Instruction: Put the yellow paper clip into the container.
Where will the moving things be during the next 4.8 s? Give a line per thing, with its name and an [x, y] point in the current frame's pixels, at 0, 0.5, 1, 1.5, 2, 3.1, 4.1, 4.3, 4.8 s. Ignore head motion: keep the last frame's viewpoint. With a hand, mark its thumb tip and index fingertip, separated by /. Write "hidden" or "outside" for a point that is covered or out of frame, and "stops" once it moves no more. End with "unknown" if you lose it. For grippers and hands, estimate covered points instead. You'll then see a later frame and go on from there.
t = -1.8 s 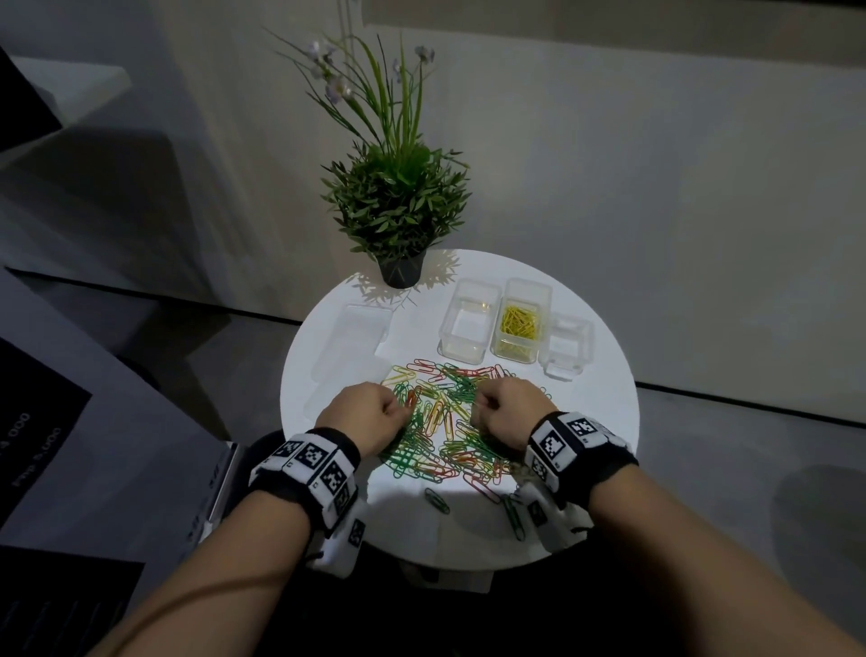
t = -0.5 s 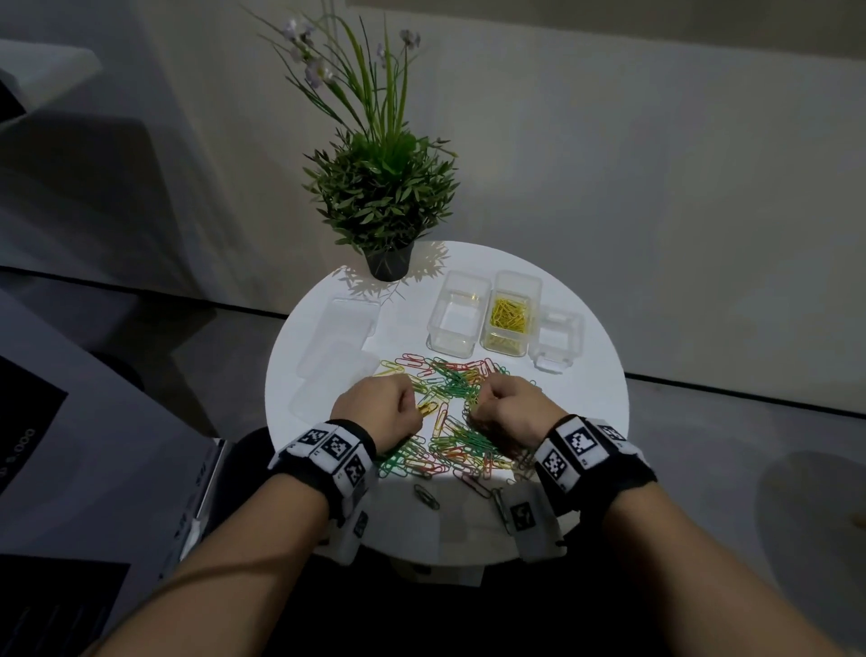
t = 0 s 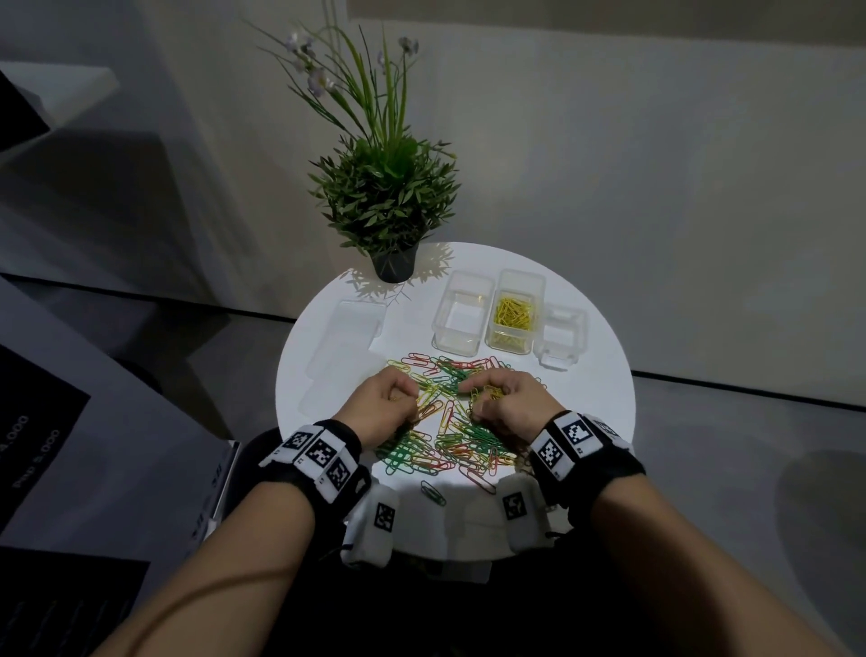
bunch of yellow paper clips: hidden hidden [420, 401] [388, 389] [425, 406] hidden hidden [421, 414] [416, 417]
bunch of yellow paper clips: [492, 393] hidden hidden hidden hidden hidden [516, 408] [531, 401] [499, 414]
left hand: [409, 403]/[418, 395] [420, 377]/[416, 398] [423, 408]/[417, 409] [396, 397]/[387, 393] [425, 410]/[422, 408] [421, 423]/[417, 417] [424, 405]/[427, 421] [446, 429]/[432, 429] [433, 430]/[427, 433]
right hand: [482, 415]/[463, 395] [470, 383]/[461, 388] [464, 403]/[463, 408] [457, 402]/[443, 409] [498, 409]/[484, 417] [475, 410]/[473, 419] [487, 432]/[491, 428] [502, 409]/[500, 411] [485, 426]/[478, 429]

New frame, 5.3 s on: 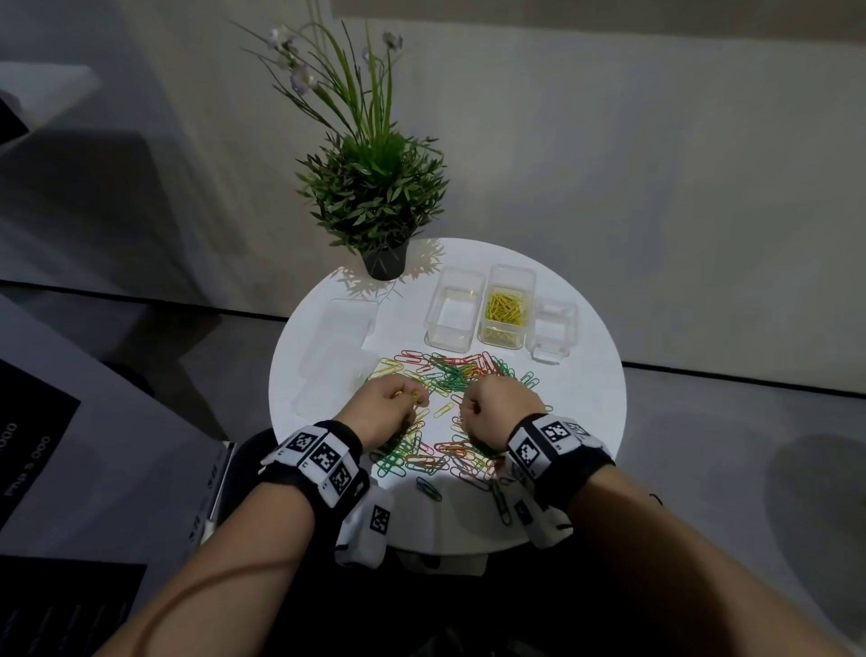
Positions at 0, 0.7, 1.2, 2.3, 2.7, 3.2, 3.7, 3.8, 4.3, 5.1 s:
left hand: [408, 401]/[426, 403] [437, 406]/[435, 406] [470, 337]/[465, 340] [477, 290]/[501, 286] [451, 348]/[472, 349] [477, 414]/[490, 382] [434, 414]/[444, 417] [428, 412]/[437, 417] [482, 415]/[484, 410] [419, 401]/[425, 384]
right hand: [474, 412]/[468, 423] [496, 407]/[513, 412] [507, 388]/[516, 390] [521, 275]/[514, 250] [517, 283]/[510, 225] [531, 389]/[516, 389] [502, 421]/[490, 408] [521, 405]/[508, 400] [492, 424]/[493, 418] [453, 399]/[437, 393]

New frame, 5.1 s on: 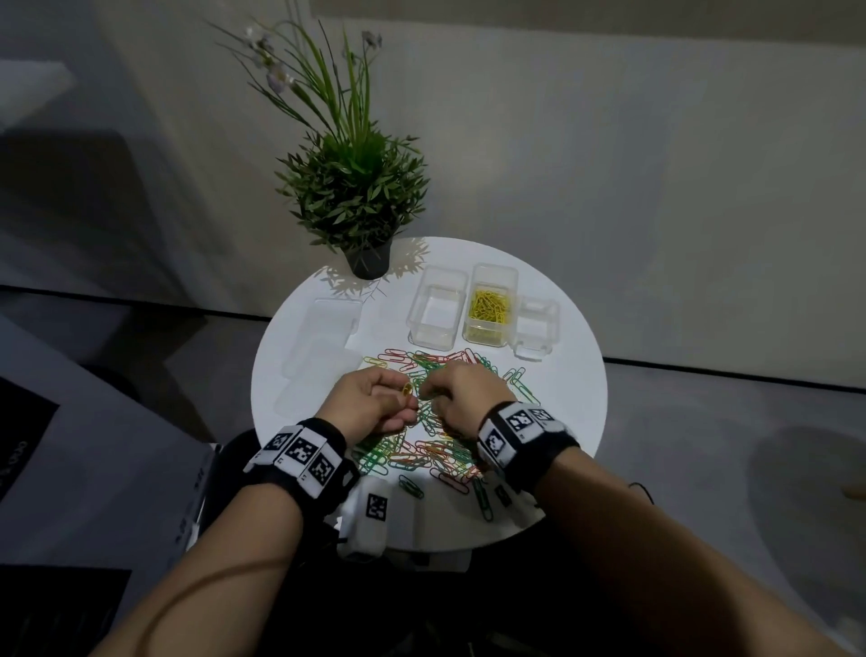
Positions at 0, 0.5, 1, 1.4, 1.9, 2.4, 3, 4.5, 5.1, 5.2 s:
bunch of yellow paper clips: hidden hidden hidden hidden hidden hidden hidden [490, 375] [467, 381] [457, 378]
left hand: [402, 399]/[408, 382] [397, 408]/[397, 399] [409, 410]/[406, 399] [383, 401]/[389, 400] [381, 382]/[403, 382] [423, 394]/[402, 391] [388, 373]/[394, 384] [399, 395]/[420, 390] [426, 392]/[428, 398] [457, 394]/[443, 400]
right hand: [435, 397]/[420, 392] [410, 386]/[408, 390] [435, 396]/[425, 400] [467, 389]/[451, 387] [429, 402]/[429, 403] [485, 353]/[484, 366] [464, 360]/[461, 370] [481, 380]/[470, 378] [471, 386]/[469, 377] [465, 388]/[453, 370]

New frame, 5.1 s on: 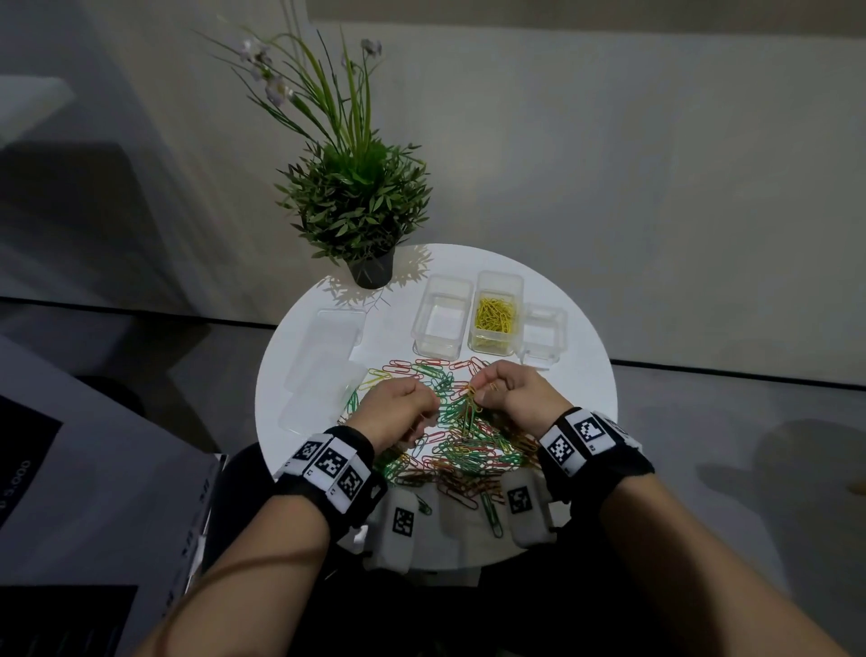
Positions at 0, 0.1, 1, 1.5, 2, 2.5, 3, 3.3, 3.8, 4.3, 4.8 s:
bunch of yellow paper clips: hidden [427, 402] hidden hidden [392, 393] [390, 394] [396, 407] [424, 362] [498, 292] hidden hidden
bunch of yellow paper clips: [474, 393] [464, 390] [490, 409] hidden hidden hidden hidden hidden [505, 297] hidden hidden
left hand: [433, 405]/[435, 411] [464, 407]/[449, 412] [362, 374]/[381, 375] [378, 375]/[378, 379] [386, 386]/[388, 385] [385, 401]/[397, 391] [388, 393]/[391, 403] [422, 342]/[424, 350] [499, 262]/[514, 274] [479, 280]/[495, 285] [448, 437]/[455, 439]
right hand: [477, 398]/[476, 389] [472, 400]/[459, 382] [471, 392]/[460, 388] [412, 395]/[403, 386] [434, 403]/[431, 402] [450, 395]/[437, 390] [424, 396]/[419, 393] [479, 359]/[475, 363] [505, 253]/[491, 277] [507, 278]/[498, 249] [549, 418]/[524, 425]

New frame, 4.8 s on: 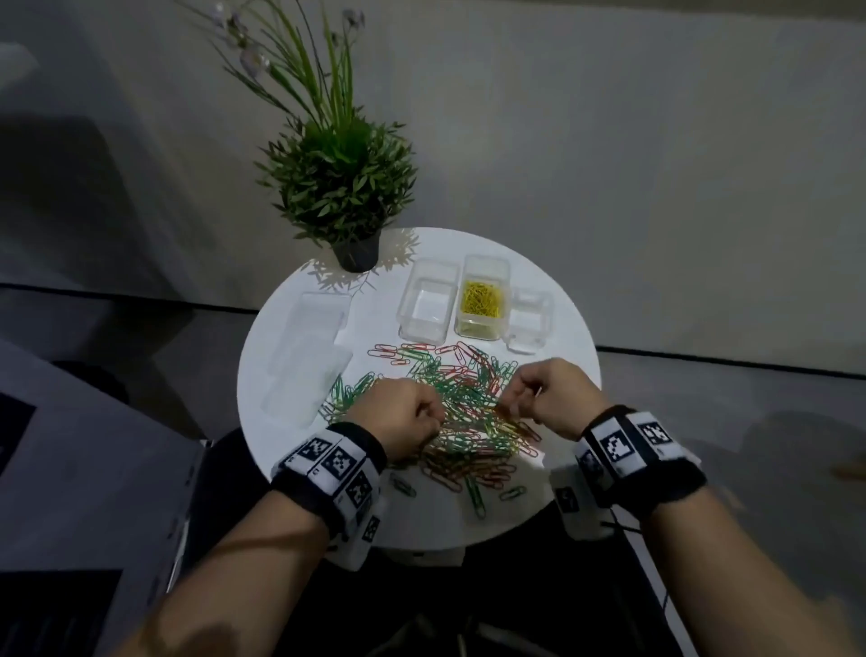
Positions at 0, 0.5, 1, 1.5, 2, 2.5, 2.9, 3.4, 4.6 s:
left hand: [432, 420]/[439, 423] [422, 419]/[433, 414] [424, 412]/[433, 420] [419, 417]/[440, 400] [411, 393]/[408, 417] [457, 418]/[460, 414] [469, 400]/[477, 390] [474, 410]/[476, 412] [408, 396]/[407, 410]
right hand: [533, 401]/[508, 408] [528, 426]/[511, 424] [515, 425]/[510, 417] [541, 412]/[515, 392] [553, 421]/[523, 407] [517, 392]/[503, 396] [518, 396]/[504, 393] [534, 427]/[522, 426] [509, 432]/[495, 439]

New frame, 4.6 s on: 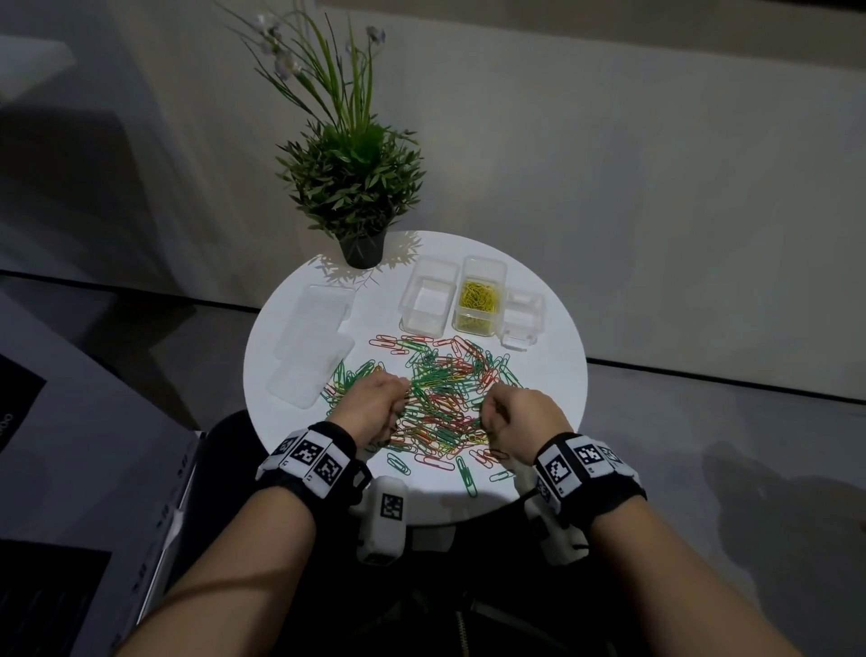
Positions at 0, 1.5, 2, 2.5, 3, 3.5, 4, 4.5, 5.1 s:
left hand: [406, 381]/[405, 393] [405, 401]/[408, 396] [413, 407]/[414, 417] [393, 391]/[400, 394] [324, 379]/[317, 398] [362, 425]/[363, 421] [376, 438]/[356, 424] [344, 408]/[345, 416] [353, 430]/[362, 419]
right hand: [500, 419]/[487, 425] [453, 427]/[454, 433] [467, 399]/[475, 409] [484, 423]/[448, 433] [471, 463]/[419, 474] [426, 399]/[399, 401] [394, 395]/[392, 404] [432, 409]/[418, 404] [400, 404]/[402, 413]

